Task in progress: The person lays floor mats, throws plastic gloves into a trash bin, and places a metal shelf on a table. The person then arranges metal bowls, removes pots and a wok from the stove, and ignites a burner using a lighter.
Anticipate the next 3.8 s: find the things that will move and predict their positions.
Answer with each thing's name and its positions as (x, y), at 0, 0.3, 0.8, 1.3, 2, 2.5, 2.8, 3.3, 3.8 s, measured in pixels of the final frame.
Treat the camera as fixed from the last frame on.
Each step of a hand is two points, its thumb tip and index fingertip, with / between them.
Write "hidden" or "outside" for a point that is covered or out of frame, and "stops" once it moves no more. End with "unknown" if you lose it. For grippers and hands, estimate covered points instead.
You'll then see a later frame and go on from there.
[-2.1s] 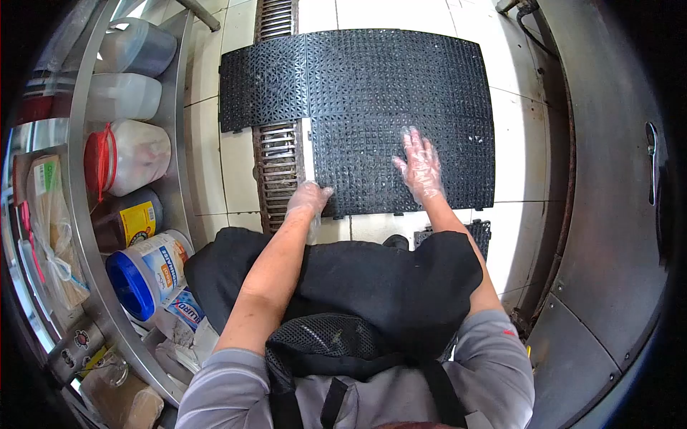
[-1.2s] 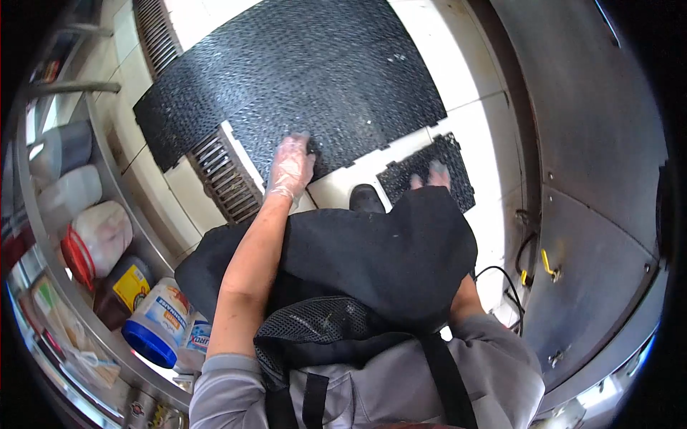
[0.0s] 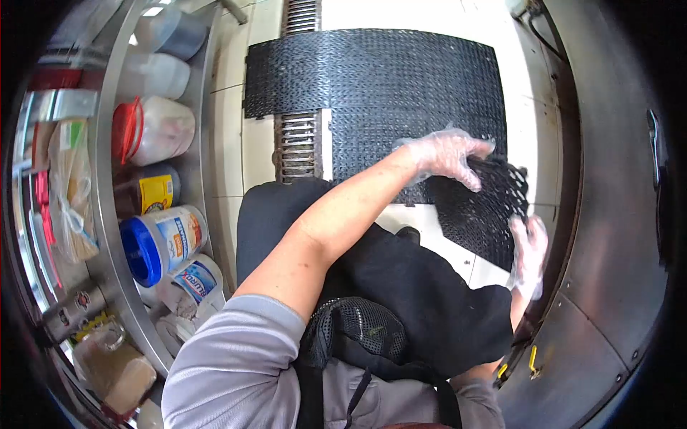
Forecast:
small black perforated mat tile: (480, 210) (329, 148) (257, 158) (268, 150) (274, 152) (263, 154) (262, 148) (262, 138) (213, 27)
left hand: (475, 194)/(487, 152) (339, 133)/(327, 125) (247, 158)/(235, 156) (248, 151)/(237, 141) (263, 152)/(237, 138) (268, 141)/(266, 114) (285, 128)/(278, 105) (290, 132)/(281, 107) (219, 164)/(194, 155)
right hand: (515, 219)/(527, 237) (387, 108)/(395, 106) (324, 162)/(331, 144) (323, 164)/(335, 157) (324, 149)/(317, 112) unknown

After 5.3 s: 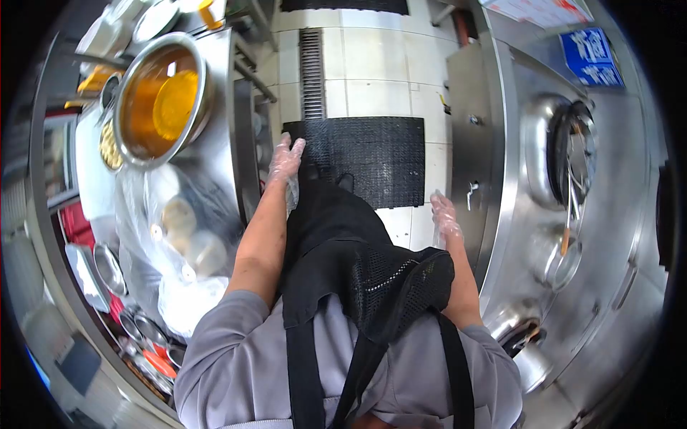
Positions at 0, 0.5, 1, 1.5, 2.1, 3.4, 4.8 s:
left hand: (302, 141)/(285, 135) (308, 124)/(294, 120) (320, 111)/(308, 109) (320, 152)/(311, 149) (313, 231)/(306, 224) (294, 246)/(284, 235) (458, 266)/(460, 229)
right hand: (431, 197)/(435, 194) (433, 235)/(435, 238) (439, 239)/(440, 237) (437, 263)/(438, 261) (433, 265)/(436, 259) (424, 260)/(426, 255) (502, 200)/(518, 191)

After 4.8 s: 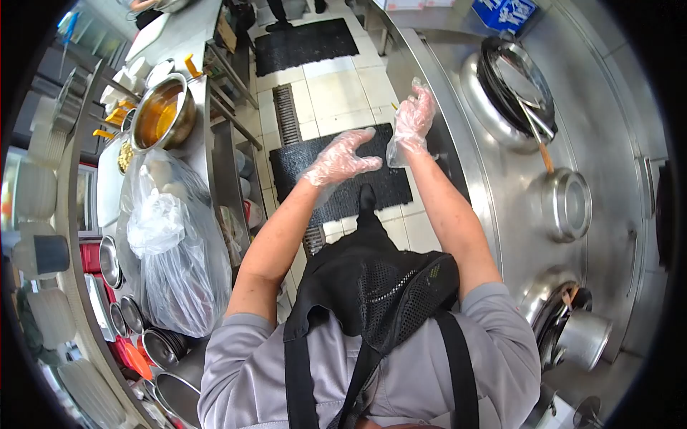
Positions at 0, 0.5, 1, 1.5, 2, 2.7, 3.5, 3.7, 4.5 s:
clear plastic gloves: hidden hidden hidden (419, 12) (518, 128) (476, 405) outside outside outside
left hand: (378, 164)/(369, 134) (367, 103)/(363, 103) (385, 51)/(379, 48) (408, 8)/(394, 8) (549, 128)/(542, 124) (480, 407)/(486, 402) outside outside outside
right hand: (405, 103)/(414, 89) (374, 75)/(376, 63) (376, 46)/(371, 43) (402, 15)/outside (511, 169)/(535, 159) (469, 416)/(466, 419) outside outside outside

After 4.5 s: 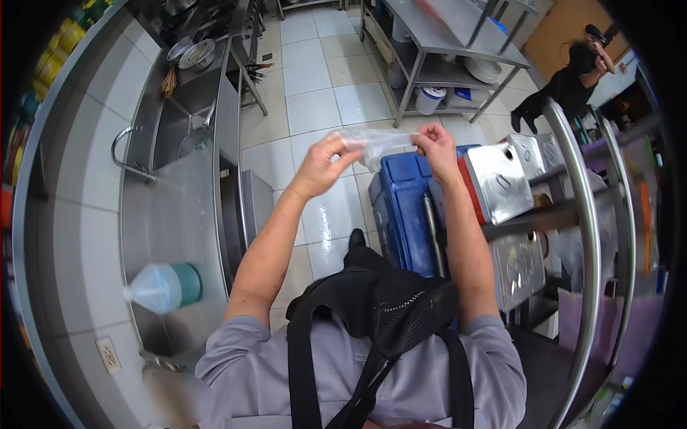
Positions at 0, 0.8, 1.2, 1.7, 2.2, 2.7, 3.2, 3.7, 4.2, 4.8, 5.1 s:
clear plastic gloves: (376, 145) outside outside outside outside outside outside outside hidden hidden hidden
left hand: (355, 155)/(362, 142) outside outside outside outside outside outside outside outside outside outside/(335, 1)
right hand: (414, 136)/(418, 135) (352, 7)/(350, 4) outside outside outside outside outside outside outside (340, 17)/(339, 21) (316, 44)/(315, 47)

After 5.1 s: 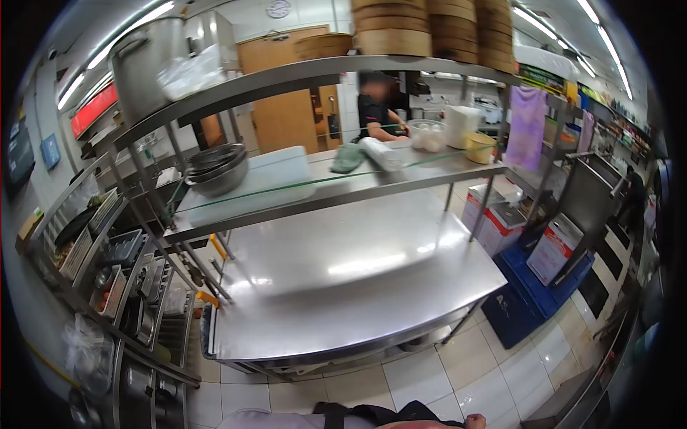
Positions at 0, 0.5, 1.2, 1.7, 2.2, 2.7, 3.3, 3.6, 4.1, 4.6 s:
left hand: (281, 415)/(275, 412) (472, 338)/(465, 340) (581, 292)/(578, 293) (617, 267)/(616, 269) (635, 255)/(634, 256) (630, 227)/(629, 228) (647, 206)/(649, 212) (643, 189)/(644, 193) (643, 189)/(645, 200) (648, 192)/(649, 205)
right hand: (469, 414)/(466, 417) (542, 368)/(541, 369) (599, 358)/(596, 362) (641, 298)/(640, 301) (640, 270)/(639, 272) (646, 243)/(644, 244) (654, 221)/(649, 226) (649, 201)/(645, 204) (647, 204)/(645, 205) (652, 210)/(651, 210)

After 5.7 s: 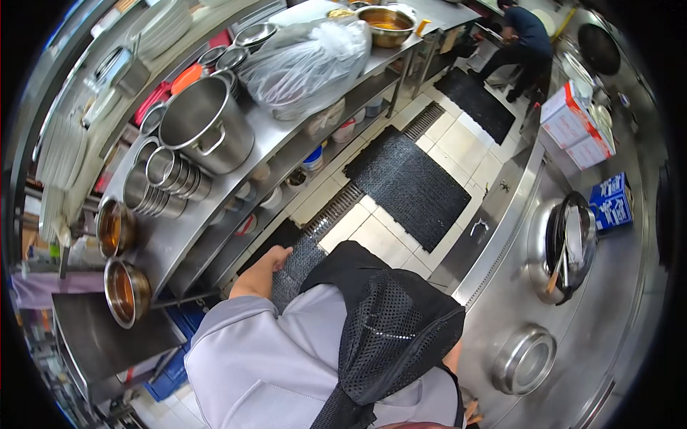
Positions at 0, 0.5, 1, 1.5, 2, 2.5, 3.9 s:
large steel bowl of amber liquid: (126, 293) (126, 293) (126, 293) (126, 293) (121, 295) (117, 297) (111, 311)
steel bowl of brown liquid: (114, 228) (114, 228) (114, 228) (114, 228) (114, 228) (111, 229) (86, 297)
left hand: (293, 248)/(286, 262) (313, 233)/(309, 232) (243, 337)/(238, 337) (144, 346)/(144, 342) (131, 322)/(133, 323) (130, 324)/(132, 324) (143, 378)/(145, 379)
right hand: (440, 313)/(442, 308) (420, 283)/(421, 278) (391, 239)/(389, 237) (255, 290)/(255, 287) (131, 256)/(136, 258) (119, 232)/(122, 234) (74, 288)/(76, 284)

